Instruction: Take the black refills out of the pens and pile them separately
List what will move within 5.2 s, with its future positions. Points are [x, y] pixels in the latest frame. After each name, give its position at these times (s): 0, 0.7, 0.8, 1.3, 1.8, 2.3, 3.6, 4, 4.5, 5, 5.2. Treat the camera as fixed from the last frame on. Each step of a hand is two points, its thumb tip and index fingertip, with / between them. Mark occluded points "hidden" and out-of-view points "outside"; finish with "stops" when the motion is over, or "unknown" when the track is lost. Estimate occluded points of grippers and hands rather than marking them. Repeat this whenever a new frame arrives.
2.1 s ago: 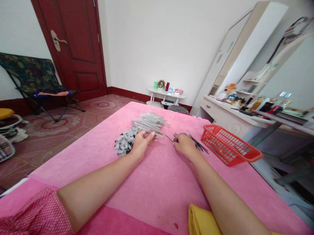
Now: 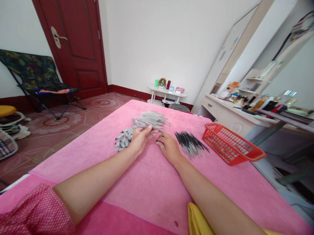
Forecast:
translucent pen barrel: [150, 129] [154, 131] [154, 131] [155, 131] [155, 131] [155, 131] [155, 132] [154, 132] [139, 118] [148, 127] [148, 125]
left hand: [153, 126]/[152, 127] [157, 129]/[155, 129] [157, 129]/[155, 129] [157, 130]/[154, 129] [157, 130]/[155, 129] [158, 131]/[155, 130] [158, 131]/[156, 131] [157, 131]/[155, 130] [145, 117]/[145, 118] [154, 125]/[152, 127] [152, 122]/[151, 124]
right hand: [157, 142]/[156, 143] [166, 135]/[166, 132] [167, 135]/[166, 130] [167, 135]/[167, 133] [167, 136]/[167, 133] [165, 137]/[166, 134] [166, 132]/[165, 140] [165, 133]/[164, 142] [149, 147]/[148, 145] [159, 136]/[159, 140] [159, 134]/[156, 142]

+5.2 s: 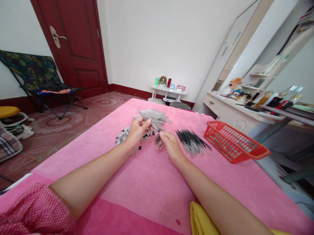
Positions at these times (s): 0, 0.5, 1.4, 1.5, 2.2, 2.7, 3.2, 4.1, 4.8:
translucent pen barrel: [149, 123] [141, 116] [167, 129] [167, 130] [166, 130] [163, 134] [168, 136] [227, 129] hidden
left hand: [153, 120]/[152, 122] [147, 115]/[146, 118] [161, 130]/[153, 138] [160, 129]/[153, 137] [162, 131]/[159, 137] [162, 136]/[165, 136] [163, 135]/[164, 135] [137, 116]/[137, 122] [134, 120]/[131, 122]
right hand: [160, 132]/[156, 141] [141, 157]/[128, 155] [180, 124]/[178, 125] [179, 124]/[177, 125] [173, 128]/[172, 128] [172, 129]/[173, 132] [171, 137]/[172, 140] [227, 129]/[229, 128] [170, 139]/[168, 137]

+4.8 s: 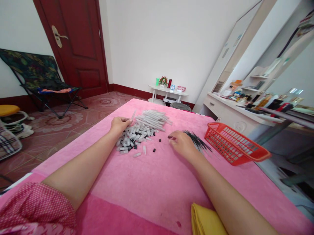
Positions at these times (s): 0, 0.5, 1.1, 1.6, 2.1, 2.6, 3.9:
translucent pen barrel: [132, 118] [134, 111] [137, 116] [139, 117] [147, 123] [148, 124] [146, 123]
black pen refill: hidden hidden hidden [180, 135] [168, 136] [167, 135] hidden
left hand: [134, 121]/[131, 122] [143, 116]/[140, 115] [146, 119]/[146, 118] [149, 119]/[148, 120] [153, 121]/[152, 123] [155, 124]/[153, 124] [148, 120]/[148, 120]
right hand: [171, 140]/[168, 138] [179, 144]/[183, 143] [181, 143]/[186, 140] [184, 137]/[184, 138] [172, 138]/[170, 139] [173, 137]/[170, 138] [160, 143]/[155, 142]

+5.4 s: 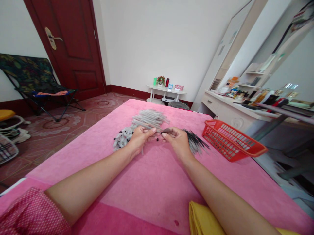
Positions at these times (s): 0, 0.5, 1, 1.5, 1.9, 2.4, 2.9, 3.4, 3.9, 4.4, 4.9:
translucent pen barrel: [153, 131] [152, 130] [151, 131] [151, 130] [152, 131] [151, 130] [152, 130] [152, 129] [152, 129] [160, 136] [162, 141]
small black end plug: [161, 132] hidden hidden hidden hidden hidden hidden hidden hidden [164, 145] [165, 157]
left hand: [158, 130]/[157, 130] [160, 133]/[156, 130] [161, 135]/[156, 133] [161, 133]/[156, 131] [162, 134]/[157, 132] [161, 133]/[156, 131] [161, 133]/[157, 131] [161, 133]/[156, 131] [161, 133]/[157, 131] [166, 140]/[163, 138] [165, 140]/[160, 145]
right hand: [162, 134]/[164, 132] [163, 134]/[164, 133] [163, 135]/[164, 137] [163, 132]/[163, 138] [166, 130]/[164, 142] [162, 132]/[162, 140] [165, 130]/[163, 140] [164, 131]/[163, 142] [162, 132]/[162, 140] [165, 130]/[162, 136] [165, 130]/[162, 135]

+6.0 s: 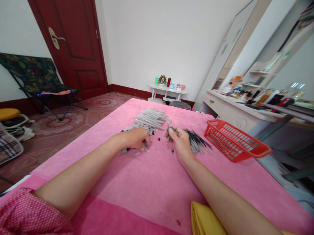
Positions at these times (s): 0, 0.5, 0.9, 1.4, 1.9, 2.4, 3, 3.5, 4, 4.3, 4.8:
translucent pen barrel: [170, 136] [164, 132] [164, 132] [164, 131] [164, 135] [177, 122] [229, 123] hidden hidden hidden hidden
translucent pen cap: [145, 148] [153, 128] [154, 130] [157, 130] [159, 136] [170, 120] [220, 124] hidden hidden hidden hidden
left hand: [142, 148]/[147, 150] [155, 130]/[156, 129] [156, 130]/[149, 136] [160, 129]/[151, 136] [162, 136]/[153, 139] [167, 129]/[162, 141] [163, 129]/[157, 139] [158, 130]/[152, 138] [178, 158]/[166, 169] [165, 142]/[157, 153] [155, 122]/[157, 128]
right hand: [170, 129]/[168, 132] [165, 137]/[161, 133] [168, 135]/[163, 132] [171, 132]/[168, 132] [171, 134]/[168, 135] [179, 126]/[178, 123] [236, 121]/[236, 118] [188, 128]/[185, 126] [167, 145]/[165, 144] [167, 144]/[165, 144] [163, 130]/[165, 127]

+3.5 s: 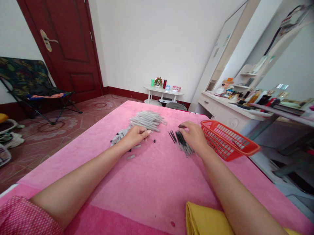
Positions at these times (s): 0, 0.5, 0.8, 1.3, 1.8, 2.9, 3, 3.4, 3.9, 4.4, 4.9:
translucent pen barrel: hidden hidden hidden [145, 127] [151, 129] [145, 128] [145, 128] [147, 127] [145, 124] [144, 128] [148, 128]
black pen refill: hidden hidden hidden hidden hidden [168, 129] [169, 130] [167, 130] [163, 123] hidden hidden
small black end plug: [155, 141] [155, 141] [155, 141] [155, 141] [155, 141] [155, 141] [155, 141] [155, 141] [155, 141] [159, 135] [163, 129]
left hand: [153, 132]/[146, 140] [171, 159]/[160, 171] [159, 144]/[152, 154] [149, 124]/[152, 130] [155, 128]/[154, 126] [147, 124]/[147, 126] [147, 124]/[146, 126] [150, 125]/[149, 127] [142, 123]/[141, 124] [148, 126]/[147, 126] [151, 127]/[150, 127]
right hand: [182, 129]/[179, 127] [162, 146]/[160, 146] [162, 145]/[160, 145] [158, 132]/[160, 129] [163, 134]/[160, 134] [173, 132]/[170, 131] [175, 132]/[171, 130] [173, 132]/[170, 131] [164, 128]/[162, 125] [161, 138]/[159, 138] [164, 129]/[163, 128]

